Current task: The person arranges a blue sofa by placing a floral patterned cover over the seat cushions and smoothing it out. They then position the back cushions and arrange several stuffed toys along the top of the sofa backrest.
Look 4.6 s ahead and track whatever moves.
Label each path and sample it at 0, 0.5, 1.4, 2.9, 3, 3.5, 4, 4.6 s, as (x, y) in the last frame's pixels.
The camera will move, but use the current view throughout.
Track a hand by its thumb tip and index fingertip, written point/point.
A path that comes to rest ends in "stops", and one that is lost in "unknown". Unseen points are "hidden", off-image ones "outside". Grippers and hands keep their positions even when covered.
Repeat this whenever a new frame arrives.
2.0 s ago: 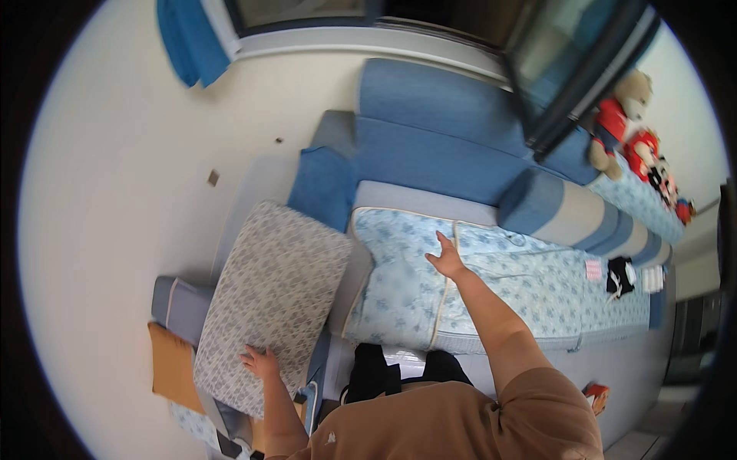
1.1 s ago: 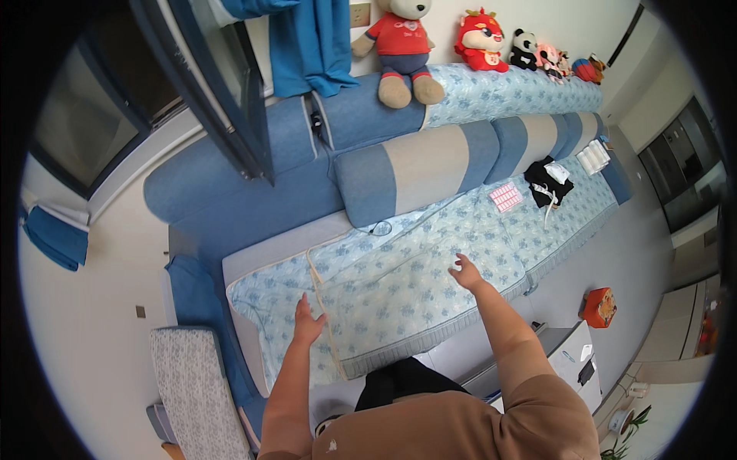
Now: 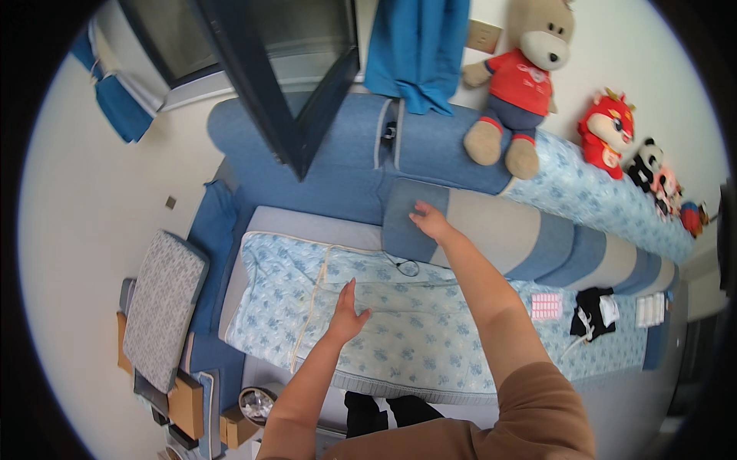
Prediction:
black charger with cable: (390, 135) (389, 136) (409, 351) (180, 424) (183, 431) (165, 429) outside outside
left hand: (369, 310)/(352, 278) (315, 356)/(297, 339) (418, 347)/(407, 309) (203, 401)/(190, 395) (209, 407)/(197, 397) (177, 428)/(170, 425) (208, 458)/(198, 452) outside
right hand: (409, 216)/(417, 202) (374, 173)/(371, 173) (441, 328)/(435, 342) (281, 427)/(281, 422) (232, 439)/(234, 436) (204, 416)/(208, 411) (161, 429)/(164, 429) outside

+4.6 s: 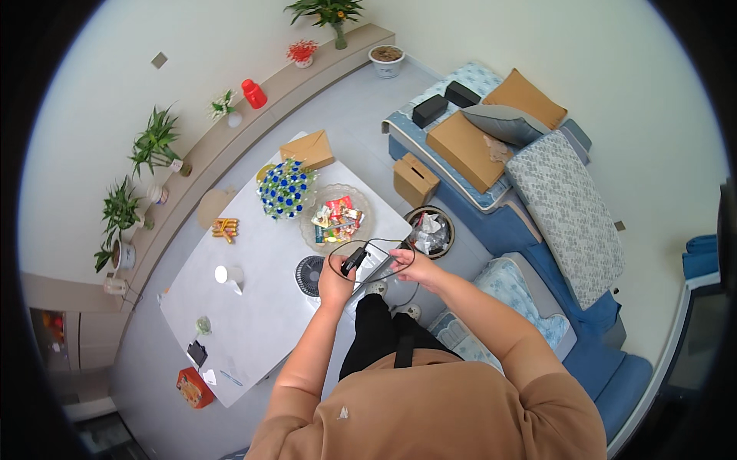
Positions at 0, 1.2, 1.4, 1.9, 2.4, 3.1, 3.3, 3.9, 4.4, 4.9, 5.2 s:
black charger with cable: (355, 260) (327, 234) (330, 232) (326, 230) (326, 230) hidden hidden hidden hidden hidden hidden
blue and beige back cushion with patterned back: outside outside outside outside outside outside outside outside outside outside (418, 441)
left hand: (353, 267)/(345, 259) (327, 246)/(321, 240) (331, 237)/(326, 229) (444, 253)/(450, 241) (445, 411)/(455, 404) (448, 459)/(456, 456) (455, 451)/(462, 448) (462, 435)/(466, 428) (459, 445)/(462, 441) (492, 433)/(485, 418) (481, 410)/(487, 390)
right hand: (395, 271)/(388, 255) (353, 227)/(352, 216) (373, 233)/(375, 222) (466, 318)/(470, 312) (411, 456)/(416, 453) outside outside outside outside outside outside

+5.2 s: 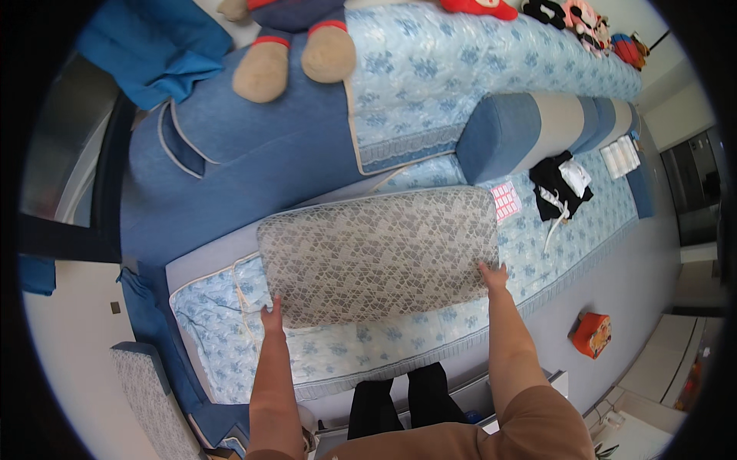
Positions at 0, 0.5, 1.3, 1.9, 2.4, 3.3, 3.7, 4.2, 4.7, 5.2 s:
blue and beige back cushion with patterned back: (380, 255) (384, 263) (384, 350) (377, 380) (425, 364) (603, 269) (592, 276) stops
sheet of red-bordered labels: (506, 201) (506, 201) (506, 201) (506, 201) (506, 201) (506, 201) (506, 201) (506, 201) (430, 228) (408, 284)
left hand: (275, 295)/(265, 303) (280, 300)/(263, 305) (301, 432)/(290, 424) (273, 456)/(261, 444) (276, 366)/(270, 348) (442, 369)/(449, 349) (345, 333)/(343, 316) (357, 332)/(356, 319) (338, 326)/(338, 315) (329, 334)/(330, 320)
right hand: (478, 263)/(504, 264) (493, 264)/(502, 271) (502, 288)/(511, 278) (501, 314)/(507, 298) (540, 396)/(547, 387) (546, 336)/(573, 323) (520, 306)/(542, 302) (420, 266)/(424, 258) (428, 251)/(431, 245) (397, 306)/(404, 301)

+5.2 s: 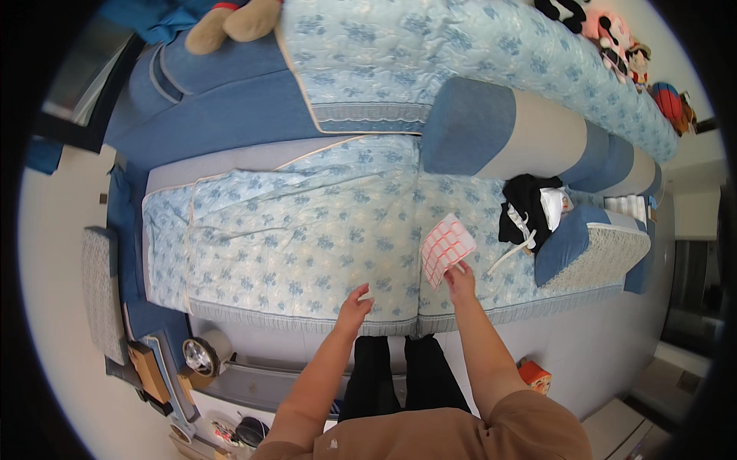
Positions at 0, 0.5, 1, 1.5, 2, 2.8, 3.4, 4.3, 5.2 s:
sheet of red-bordered labels: (447, 247) (346, 347) (382, 437) (379, 440) (379, 440) (379, 440) hidden hidden hidden
left hand: (372, 300)/(365, 285) (343, 356)/(344, 351) (391, 442)/(385, 440) (400, 451)/outside (343, 395)/(325, 399) (362, 284)/(344, 264) (348, 284)/(338, 256) (389, 290)/(393, 286) (184, 399)/(185, 399)
right hand: (450, 264)/(452, 260) (372, 329)/(362, 322) (372, 402)/(367, 399) (388, 419)/(384, 416) (407, 336)/(402, 331) (424, 199)/(425, 192) (420, 184)/(421, 180) (395, 287)/(395, 288) (248, 368)/(243, 365)

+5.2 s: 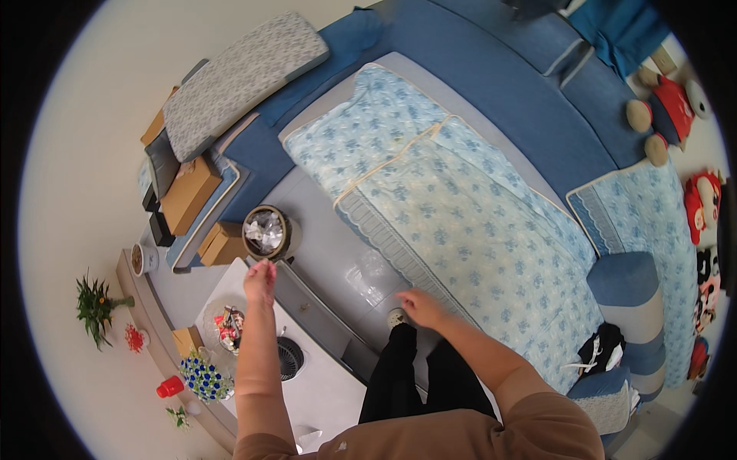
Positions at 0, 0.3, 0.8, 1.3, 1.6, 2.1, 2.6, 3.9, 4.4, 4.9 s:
long blue floral seat cover: (466, 236) (466, 236) (466, 236) (466, 236) (466, 236) (473, 244) (470, 241) (462, 211) (465, 202) (470, 217)
left hand: (263, 261)/(264, 262) (223, 253)/(225, 252) (240, 208)/(234, 203) (334, 155)/(331, 147) (372, 138)/(377, 123) (379, 108)/(388, 98) (376, 109)/(387, 101) stops
right hand: (404, 304)/(398, 296) (417, 247)/(412, 239) (416, 203)/(414, 197) (416, 179)/(423, 176) (431, 158)/(450, 158) (444, 138)/(465, 142) (472, 138)/(470, 141) (480, 114)/(495, 113) (479, 121)/(487, 118) (486, 129)/(497, 137)

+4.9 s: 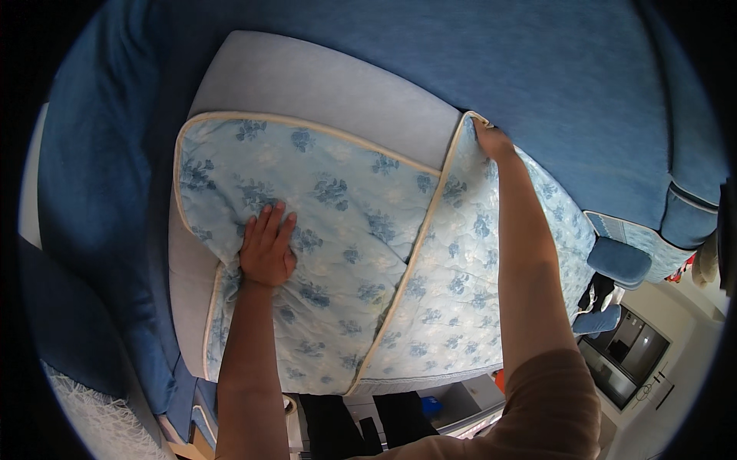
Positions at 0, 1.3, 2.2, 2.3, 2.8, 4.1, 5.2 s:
long blue floral seat cover: (472, 264) (524, 302) (565, 292) stops
small blue floral seat cover: (311, 247) (311, 247) (363, 254) (364, 255) (345, 259) (335, 228) (303, 236)
left hand: (283, 244)/(289, 212) (282, 236)/(283, 200) (202, 274)/(183, 260) (202, 273)/(184, 261) (209, 274)/(206, 271) (262, 205)/(259, 169) (195, 190)/(186, 157)
right hand: (470, 123)/(482, 122) (494, 286)/(491, 268) (488, 258)/(498, 235) (482, 246)/(490, 224) (474, 192)/(481, 189) (381, 115)/(398, 83) (292, 74)/(308, 38)

